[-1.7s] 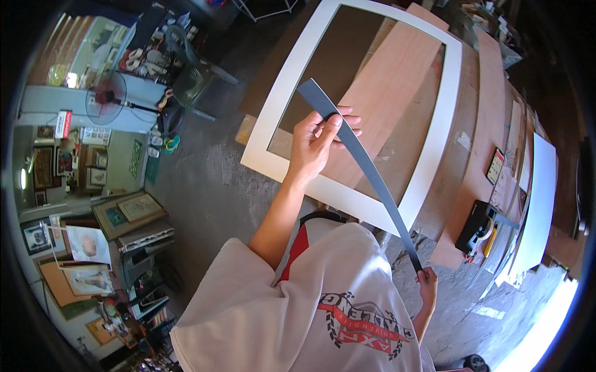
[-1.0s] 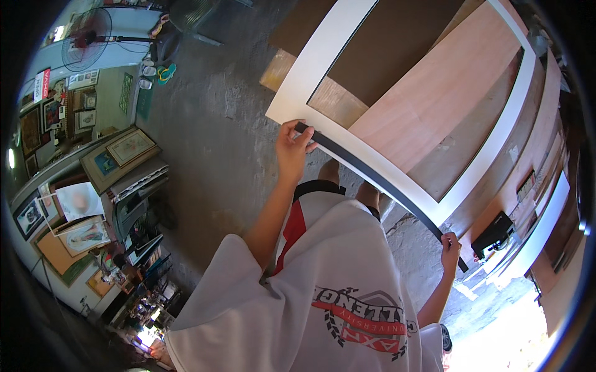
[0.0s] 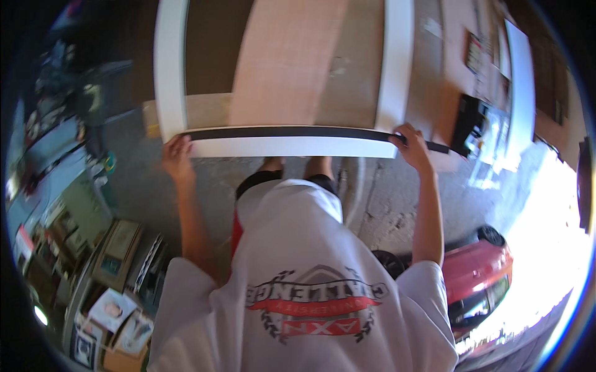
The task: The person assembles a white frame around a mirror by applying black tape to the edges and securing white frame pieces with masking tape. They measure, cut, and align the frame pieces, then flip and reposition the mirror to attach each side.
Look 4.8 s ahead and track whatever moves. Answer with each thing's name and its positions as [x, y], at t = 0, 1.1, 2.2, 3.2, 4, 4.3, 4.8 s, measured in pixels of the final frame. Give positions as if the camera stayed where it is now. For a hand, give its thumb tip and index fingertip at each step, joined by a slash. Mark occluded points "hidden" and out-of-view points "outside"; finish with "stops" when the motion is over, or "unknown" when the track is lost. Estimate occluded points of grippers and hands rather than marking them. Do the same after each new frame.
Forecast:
long black strip with white back: [312, 131] [312, 131] [358, 143] [488, 147] [505, 157] [504, 154] [508, 139]
red-handled scissors: [473, 155] [473, 155] [473, 155] [447, 129] [490, 187] [493, 185] [493, 165]
left hand: [186, 138]/[179, 134] [200, 136]/[188, 134] [382, 160]/[384, 144] [492, 149]/[484, 147] [513, 162]/[507, 159] [514, 162]/[509, 157] [519, 150]/[514, 146]
right hand: [392, 139]/[396, 133] [387, 139]/[388, 133] [389, 160]/[390, 154] [448, 143]/[451, 143] [489, 207]/[478, 188] [489, 199]/[481, 188] [482, 176]/[478, 175]

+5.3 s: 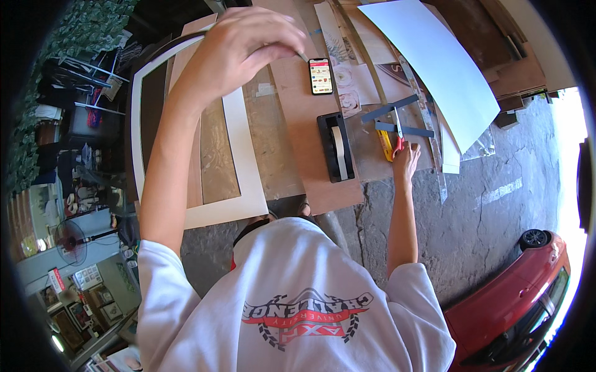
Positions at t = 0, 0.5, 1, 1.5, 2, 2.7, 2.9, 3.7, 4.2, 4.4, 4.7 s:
long black strip with white back: [197, 36] [263, 141] [274, 140] [286, 141] [272, 143] [254, 130] [254, 131] [220, 143] [217, 155] [220, 155] [226, 154]
piece of masking tape: hidden hidden [369, 185] [311, 188] [294, 178] [285, 173] [286, 172] [284, 192] stops
piece of masking tape: hidden hidden hidden hidden hidden hidden hidden hidden hidden [346, 165] [365, 195]
left hand: [288, 47]/[300, 39] [257, 207]/[258, 203] [283, 202]/[282, 188] [295, 192]/[292, 179] [288, 198]/[278, 171] [283, 198]/[267, 166] [284, 198]/[268, 168] [226, 155]/[226, 147] [220, 157]/[215, 149] [222, 157]/[220, 150] [224, 154]/[222, 144]
right hand: [400, 146]/[405, 142] [348, 169]/[346, 172] [367, 191]/[369, 191] [312, 186]/[313, 186] [292, 175]/[293, 176] [280, 170]/[283, 173] [281, 175]/[290, 171] [298, 207]/[299, 207] [352, 166]/[352, 168] [353, 171]/[352, 171] [368, 194]/[371, 190]

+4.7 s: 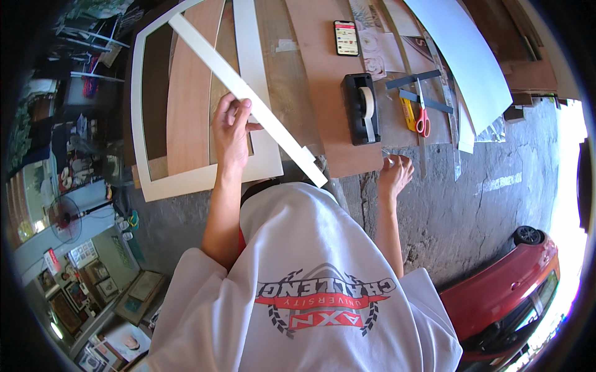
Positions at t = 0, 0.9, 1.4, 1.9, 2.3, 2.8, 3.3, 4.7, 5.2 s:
long black strip with white back: [250, 102] [289, 98] [288, 98] [270, 92] [233, 101] [246, 100] [248, 93] [108, 222] [105, 216]
piece of masking tape: [388, 161] [292, 120] [286, 112] [290, 118] stops
piece of masking tape: hidden hidden hidden hidden hidden [373, 127] [390, 140] [102, 204] [100, 200]
left hand: [247, 101]/[245, 91] [292, 116]/[283, 90] [291, 116]/[284, 93] [279, 117]/[272, 99] [194, 76]/[193, 67] [202, 75]/[193, 64] [227, 78]/[209, 59] [105, 222]/[93, 206] [101, 218]/[93, 207]
right hand: [388, 161]/[390, 158] [308, 109]/[310, 110] [301, 112]/[316, 108] [309, 148]/[316, 144] [383, 130]/[384, 130] [376, 133]/[372, 137] [392, 146]/[393, 138] [96, 210]/[100, 203] [97, 215]/[100, 200]

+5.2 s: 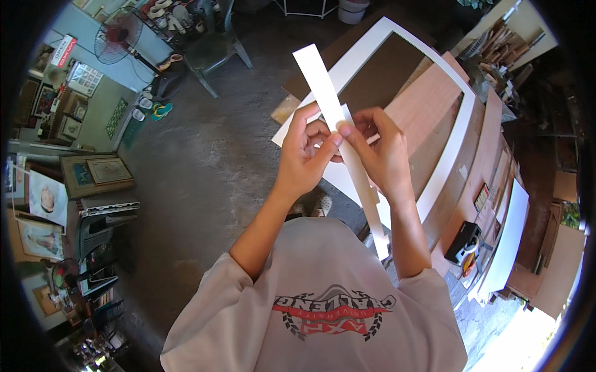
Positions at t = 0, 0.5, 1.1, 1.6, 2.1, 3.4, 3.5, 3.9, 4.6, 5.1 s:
long black strip with white back: [346, 144] [285, 100] [358, 71] [350, 116] [364, 145] [348, 167] [347, 167] [340, 163] [336, 164] [333, 162]
white rectangular mat frame: [386, 116] [386, 116] [386, 116] [379, 123] [379, 119] [370, 118] stops
piece of masking tape: [346, 116] [319, 112] [293, 109] [293, 109] [293, 109] hidden hidden hidden hidden hidden
left hand: [338, 137]/[326, 104] [293, 98]/[279, 84] [355, 74]/[351, 75] [358, 118]/[356, 123] [378, 157]/[373, 159] [320, 141]/[320, 137] [319, 143]/[319, 140] [320, 146]/[319, 146] [312, 142]/[313, 143] [309, 140]/[309, 141]
right hand: [340, 127]/[356, 121] [339, 101]/[339, 94] [334, 118]/[343, 107] [304, 154]/[304, 158] [309, 152]/[310, 153] [293, 133]/[298, 152] [291, 134]/[296, 152] [291, 138]/[295, 155] [286, 138]/[291, 155] [285, 136]/[290, 153]

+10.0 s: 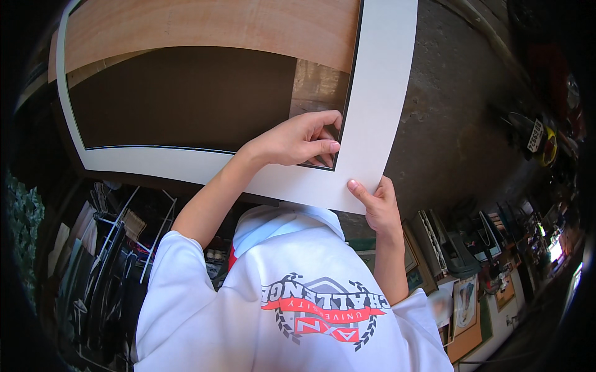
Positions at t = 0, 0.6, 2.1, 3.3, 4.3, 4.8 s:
long black strip with white back: [351, 79] [350, 80] [350, 81] [351, 81] [358, 26] [355, 51]
white rectangular mat frame: [220, 53] [221, 53] [222, 54] [222, 54] [216, 33] [216, 42]

